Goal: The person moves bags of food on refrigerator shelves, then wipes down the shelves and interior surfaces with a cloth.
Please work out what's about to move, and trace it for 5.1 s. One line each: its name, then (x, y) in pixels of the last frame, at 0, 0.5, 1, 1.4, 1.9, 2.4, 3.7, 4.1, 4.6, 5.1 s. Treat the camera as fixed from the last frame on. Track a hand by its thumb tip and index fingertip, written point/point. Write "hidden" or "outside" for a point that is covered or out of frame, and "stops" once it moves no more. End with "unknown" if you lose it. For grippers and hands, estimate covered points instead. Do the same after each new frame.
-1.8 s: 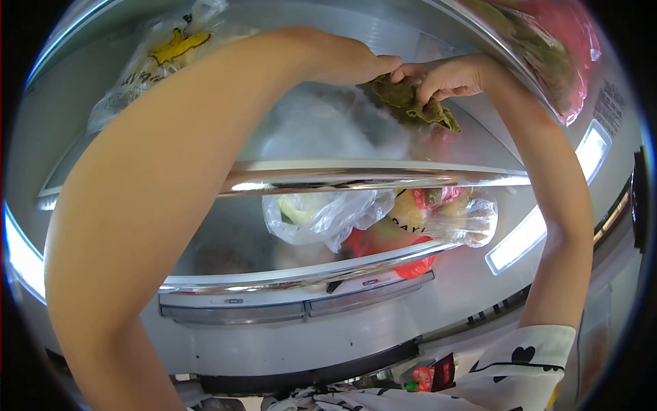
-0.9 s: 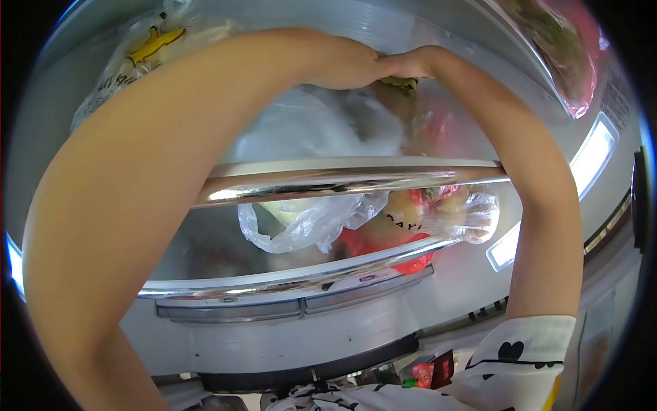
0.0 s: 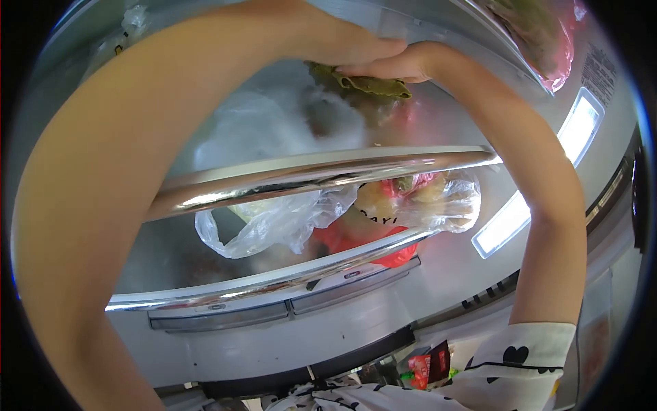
olive green cleaning cloth: (364, 82) (369, 75) (384, 53) (436, 92) (449, 105) (422, 105) (474, 122) (450, 131) (296, 149) (113, 220)
left hand: (418, 60)/(385, 70) (433, 69)/(409, 73) (430, 80)/(406, 82) (449, 86)/(413, 85) (465, 93)/(440, 92) (476, 80)/(437, 85) (510, 124)/(486, 110) (498, 140)/(456, 116) (319, 136)/(265, 110) (69, 220)/(80, 171)
right hand: (341, 72)/(342, 72) (374, 78)/(381, 69) (376, 74)/(386, 77) (400, 81)/(412, 83) (422, 79)/(423, 76) (391, 94)/(402, 94) (475, 117)/(472, 125) (461, 126)/(454, 128) (323, 134)/(322, 127) (108, 193)/(160, 172)

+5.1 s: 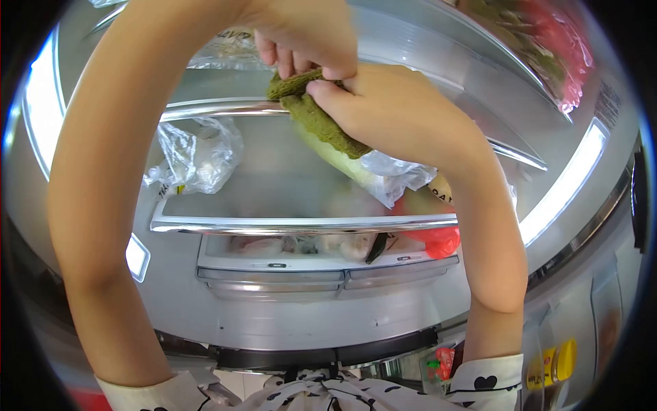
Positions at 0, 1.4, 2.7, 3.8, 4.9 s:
olive green cleaning cloth: (313, 113) (120, 116) hidden (343, 156) (411, 310)
left hand: (354, 77)/(307, 67) (148, 55)/(133, 81) (471, 152)/(464, 139) (364, 210)/(357, 179) (400, 318)/(403, 299)
right hand: (316, 94)/(338, 104) (109, 132)/(125, 112) (478, 147)/(473, 127) (370, 218)/(359, 191) (415, 309)/(417, 302)

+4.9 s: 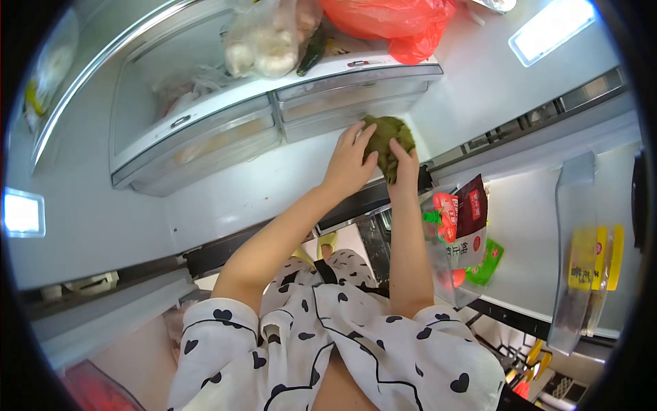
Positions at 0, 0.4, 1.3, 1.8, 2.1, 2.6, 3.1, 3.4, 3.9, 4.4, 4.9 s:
olive green cleaning cloth: (388, 142) (403, 128) (343, 137) (339, 139) (414, 136) (400, 136) (320, 172) (298, 179) (317, 151) (261, 169) (224, 186)
left hand: (375, 154)/(372, 126) (383, 149)/(392, 134) (347, 156)/(339, 139) (353, 164)/(345, 143) (419, 157)/(421, 140) (406, 162)/(404, 154) (308, 174)/(298, 188) (281, 176)/(275, 193) (332, 191)/(313, 165) (285, 191)/(272, 192) (257, 208)/(242, 204)
right hand: (393, 140)/(395, 131) (389, 137)/(411, 128) (339, 151)/(342, 130) (340, 158)/(344, 144) (413, 141)/(424, 134) (397, 147)/(406, 135) (297, 181)/(295, 167) (277, 189)/(270, 177) (309, 166)/(315, 141) (261, 180)/(257, 162) (233, 197)/(224, 184)

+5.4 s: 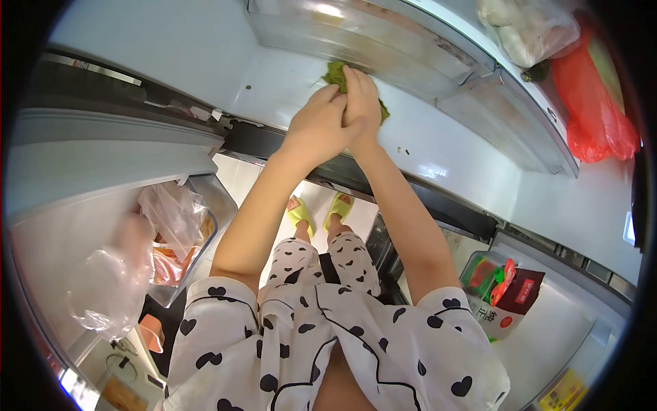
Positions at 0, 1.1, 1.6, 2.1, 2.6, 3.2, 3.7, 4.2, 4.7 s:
olive green cleaning cloth: (344, 82) (274, 92) (341, 110) (401, 120) (290, 103) (348, 93) (318, 72) (260, 62) (369, 93)
left hand: (361, 121)/(342, 102) (289, 114)/(261, 112) (376, 176)/(352, 129) (407, 185)/(396, 139) (331, 133)/(300, 144) (378, 144)/(373, 103) (354, 130)/(329, 84) (328, 92)/(289, 60) (360, 112)/(348, 75)
right hand: (338, 94)/(347, 69) (246, 118)/(239, 110) (340, 123)/(335, 105) (390, 138)/(406, 115) (286, 128)/(287, 104) (383, 96)/(391, 77) (316, 98)/(328, 66) (271, 79)/(265, 52) (377, 115)/(376, 88)

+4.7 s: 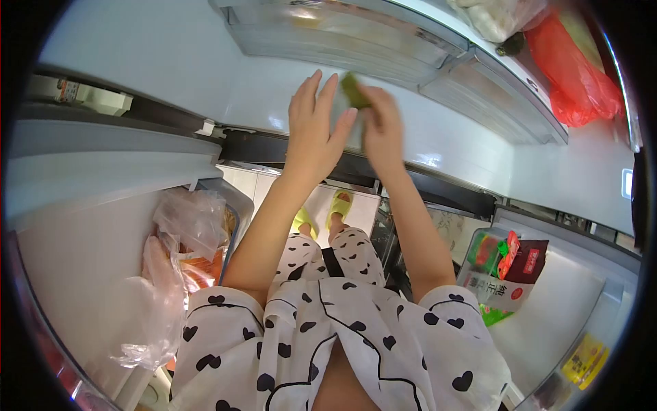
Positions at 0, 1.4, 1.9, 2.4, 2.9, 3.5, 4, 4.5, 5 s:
olive green cleaning cloth: (355, 92) (427, 108) (392, 102) (421, 114) (447, 127) (437, 108) (460, 136) (477, 160) (430, 107)
left hand: (349, 112)/(333, 80) (399, 120)/(405, 95) (363, 100)/(372, 79) (352, 96)/(364, 80) (397, 120)/(410, 99) (436, 134)/(451, 126) (381, 119)/(386, 112) (469, 172)/(487, 168) (428, 129)/(437, 117)
right hand: (365, 112)/(361, 87) (424, 122)/(435, 105) (391, 110)/(400, 90) (362, 108)/(362, 87) (458, 147)/(459, 127) (426, 133)/(438, 121) (387, 132)/(380, 118) (472, 176)/(482, 163) (423, 128)/(437, 115)

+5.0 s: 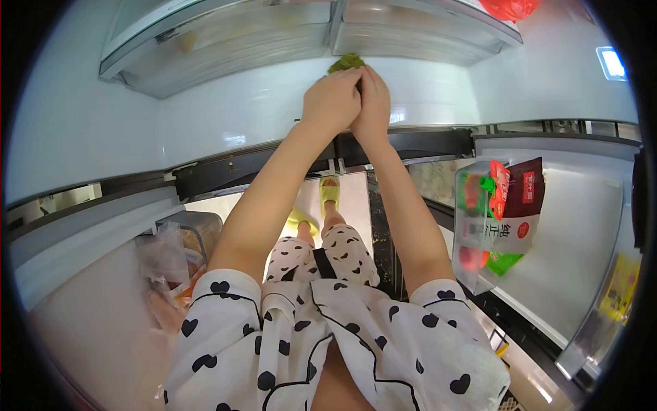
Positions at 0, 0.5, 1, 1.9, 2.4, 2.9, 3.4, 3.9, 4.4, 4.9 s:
olive green cleaning cloth: (348, 65) (389, 79) (426, 96) (290, 93) (283, 94) (276, 96) (263, 83) (184, 107) (222, 114) (311, 131)
left hand: (353, 89)/(360, 72) (278, 104)/(277, 111) (430, 119)/(440, 104) (288, 115)/(296, 112) (216, 153)/(223, 149) (240, 107)/(239, 84) (245, 103)/(242, 85) (199, 106)/(172, 112) (218, 133)/(205, 124) (304, 151)/(285, 115)
right hand: (351, 89)/(360, 70) (297, 114)/(282, 99) (429, 116)/(436, 103) (306, 126)/(301, 102) (243, 154)/(224, 145) (294, 84)/(301, 64) (260, 112)/(250, 83) (188, 132)/(173, 115) (217, 156)/(214, 150) (322, 133)/(300, 117)

